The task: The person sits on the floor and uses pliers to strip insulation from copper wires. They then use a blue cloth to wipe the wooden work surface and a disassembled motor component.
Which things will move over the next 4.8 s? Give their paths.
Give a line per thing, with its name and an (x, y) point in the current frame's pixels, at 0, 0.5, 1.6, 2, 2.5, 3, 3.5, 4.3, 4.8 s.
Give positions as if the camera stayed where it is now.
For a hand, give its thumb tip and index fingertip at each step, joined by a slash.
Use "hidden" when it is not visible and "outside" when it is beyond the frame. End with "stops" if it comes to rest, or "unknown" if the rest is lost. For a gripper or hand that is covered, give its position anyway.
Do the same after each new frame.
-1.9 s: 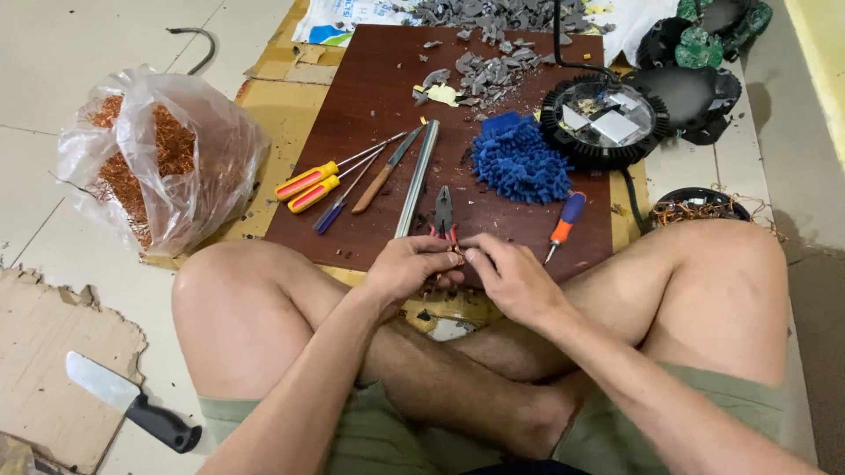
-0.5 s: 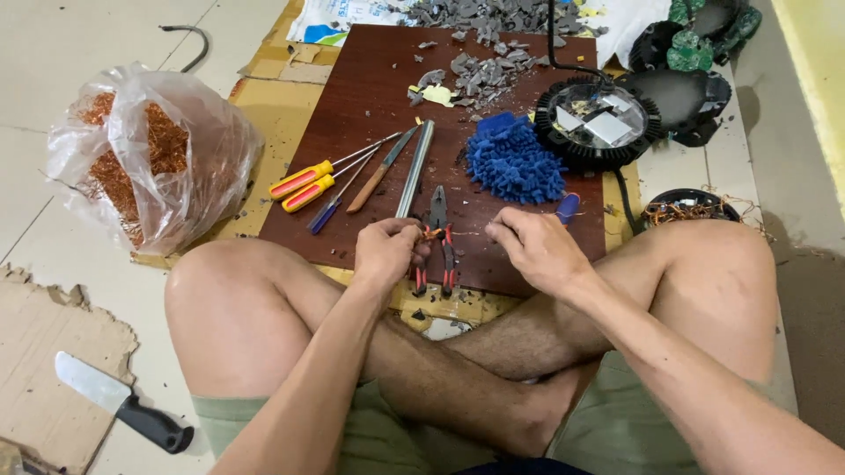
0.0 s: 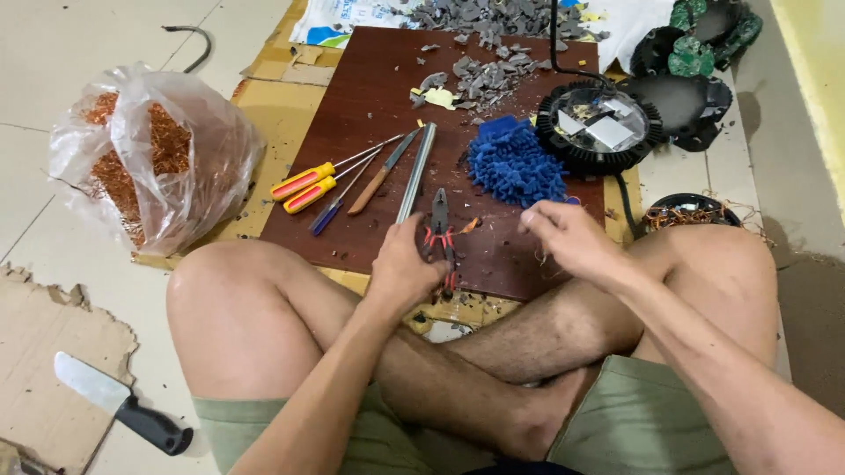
small coil of copper wire: (469, 227) (449, 246) (434, 241) (451, 236) (439, 226) (440, 242) (437, 245) (447, 240) (434, 243)
left hand: (443, 265)/(422, 217) (450, 255)/(450, 239) (433, 226)/(423, 227) (445, 234)/(437, 231) (432, 228)/(443, 234) (434, 232)/(437, 235) (429, 232)/(428, 224) (439, 246)/(441, 239) (433, 250)/(434, 240)
right hand: (531, 222)/(523, 235) (490, 242)/(490, 264) (461, 251)/(451, 254) (508, 228)/(499, 227) (498, 233)/(492, 243) (457, 269)/(452, 229) (452, 258)/(444, 269) (488, 247)/(477, 255) (496, 243)/(496, 261)

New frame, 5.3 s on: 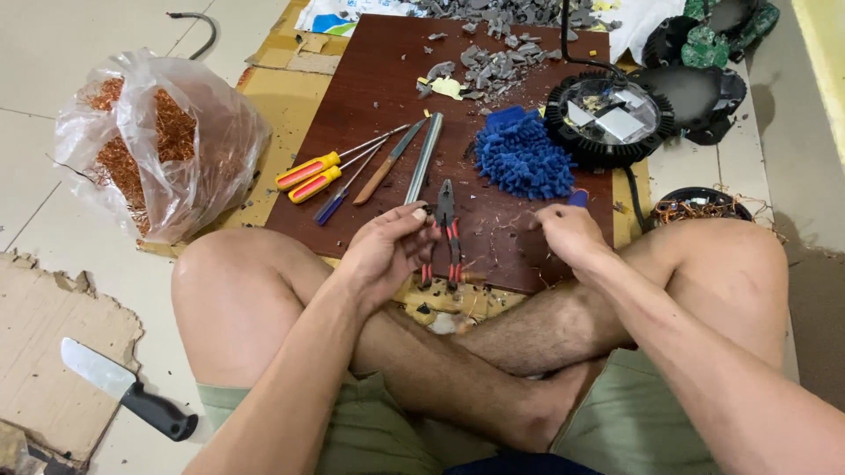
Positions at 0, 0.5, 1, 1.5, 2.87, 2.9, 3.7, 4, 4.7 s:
small coil of copper wire: (429, 216) (464, 241) (495, 264) (489, 247) (442, 231) (443, 233) (458, 244) (459, 253) (413, 212)
left hand: (423, 215)/(426, 208) (434, 251)/(419, 224) (478, 299)/(477, 295) (460, 253)/(465, 254) (440, 238)/(446, 241) (443, 242)/(448, 243) (460, 256)/(463, 250) (461, 268)/(461, 260) (414, 206)/(418, 209)
right hand: (538, 219)/(532, 228) (587, 199)/(584, 203) (560, 208)/(588, 203) (501, 267)/(495, 247) (476, 228)/(465, 212) (469, 233)/(456, 221) (471, 242)/(467, 249) (473, 252)/(469, 260) (472, 256)/(469, 272)

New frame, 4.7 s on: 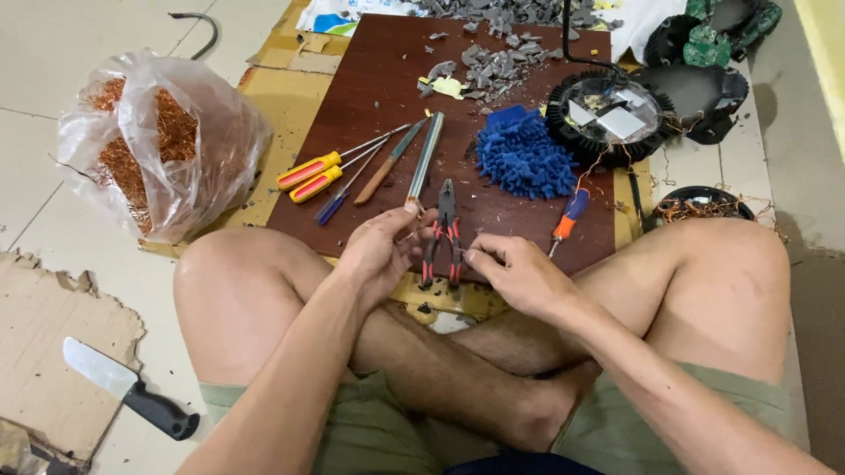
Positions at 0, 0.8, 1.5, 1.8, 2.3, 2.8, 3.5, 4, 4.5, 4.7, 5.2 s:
small coil of copper wire: (416, 211) (435, 220) (462, 235) (440, 233) (462, 231) (431, 225) (451, 233) (415, 219) (465, 198) (452, 232) (451, 234)
left hand: (417, 205)/(421, 208) (435, 228)/(429, 217) (460, 239)/(465, 233) (442, 222)/(442, 214) (457, 236)/(458, 229) (426, 225)/(422, 223) (449, 240)/(449, 231) (416, 220)/(418, 220) (433, 222)/(436, 217) (443, 215)/(441, 209) (457, 250)/(441, 217)
right hand: (475, 255)/(471, 271) (562, 210)/(562, 226) (468, 228)/(464, 230) (470, 243)/(471, 242) (527, 219)/(529, 227) (536, 214)/(531, 232) (494, 222)/(476, 182) (473, 243)/(471, 257) (511, 223)/(500, 235) (491, 261)/(480, 264) (465, 237)/(461, 225)

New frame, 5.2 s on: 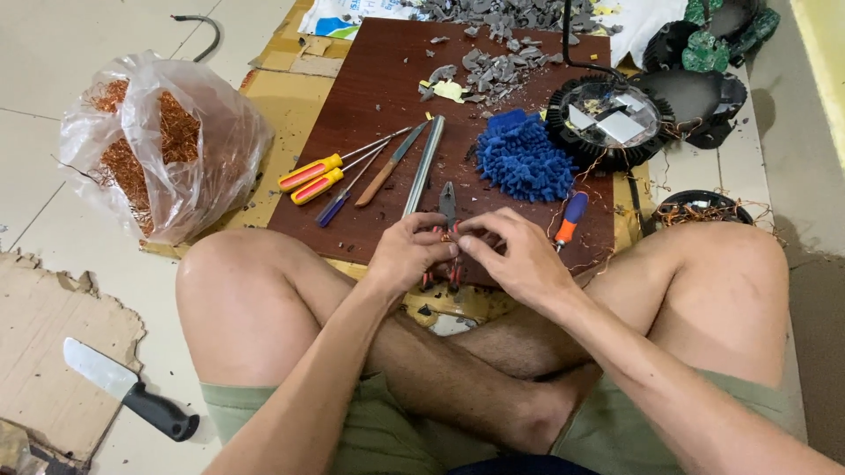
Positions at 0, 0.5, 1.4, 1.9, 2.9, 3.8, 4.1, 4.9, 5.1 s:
small coil of copper wire: (452, 236) (454, 247) (457, 249) (461, 250) (540, 216) (489, 261) (512, 251) (524, 303) (537, 289)
left hand: (458, 252)/(442, 219) (457, 255)/(453, 233) (459, 251)/(455, 238) (465, 254)/(459, 239) (436, 213)/(450, 229) (489, 235)/(494, 266) (477, 226)/(491, 244) (563, 278)/(535, 297) (549, 267)/(524, 274)
right hand: (466, 240)/(462, 228) (459, 241)/(464, 244) (464, 247)/(459, 253) (465, 234)/(468, 251) (538, 230)/(546, 230) (529, 259)/(526, 181) (528, 225)/(531, 227) (550, 272)/(548, 270) (553, 267)/(548, 272)

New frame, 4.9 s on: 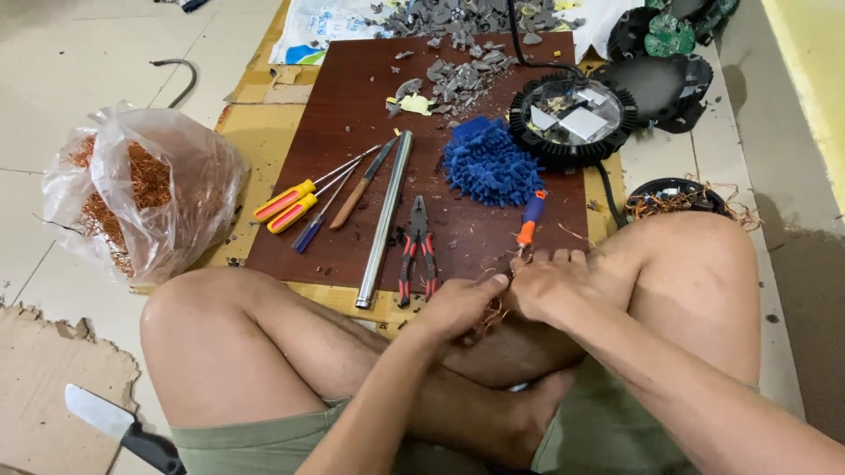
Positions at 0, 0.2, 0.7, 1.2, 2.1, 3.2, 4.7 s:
small coil of copper wire: (492, 313) (507, 297) (499, 240) (565, 221) (710, 196) (674, 195) (674, 195)
red and black pliers: (419, 243) (419, 243) (419, 243) (419, 243) (418, 229) (317, 221) (317, 221)
silver metal tube: (384, 219) (384, 219) (384, 219) (384, 219) (384, 219) (384, 219) (386, 198)
left hand: (519, 286)/(502, 305) (509, 275)/(492, 283) (485, 228)/(499, 256) (541, 166)/(566, 197) (450, 266)/(399, 241) (412, 317)/(401, 311) (370, 236)/(370, 244)
right hand: (519, 278)/(521, 275) (525, 272)/(522, 276) (503, 265)/(470, 215) (566, 166)/(567, 197) (673, 186)/(693, 194) (470, 305)/(470, 301) (479, 200)/(479, 191)

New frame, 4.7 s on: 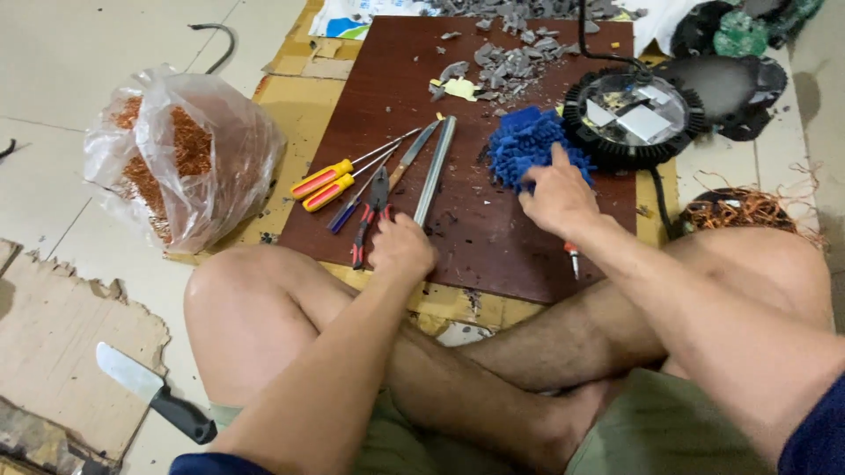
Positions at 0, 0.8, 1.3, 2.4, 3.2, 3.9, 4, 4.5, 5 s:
silver metal tube: (432, 185) (368, 160) (360, 158) (343, 162) stops
blue microfiber cloth: (531, 148) (616, 183) (625, 184) (404, 250) (378, 176) (467, 131) (465, 93) (472, 212) (572, 246)
blue and orange screwdriver: (572, 251) (572, 251) (565, 213) (500, 201) (500, 201) (500, 201) (500, 201) (500, 201) (647, 142)
left hand: (409, 222)/(406, 230) (378, 196)/(362, 213) (358, 211)/(339, 201) (363, 202)/(361, 198) (371, 201)/(375, 199) (387, 211)/(390, 209) (381, 213)/(385, 215) (464, 271)/(448, 241) (534, 267)/(559, 263)
right hand: (526, 195)/(525, 186) (614, 206)/(654, 191) (566, 233)/(579, 213) (411, 288)/(429, 250) (377, 188)/(397, 179) (502, 157)/(479, 135) (493, 128)/(478, 104) (513, 235)/(529, 178) (645, 166)/(663, 146)

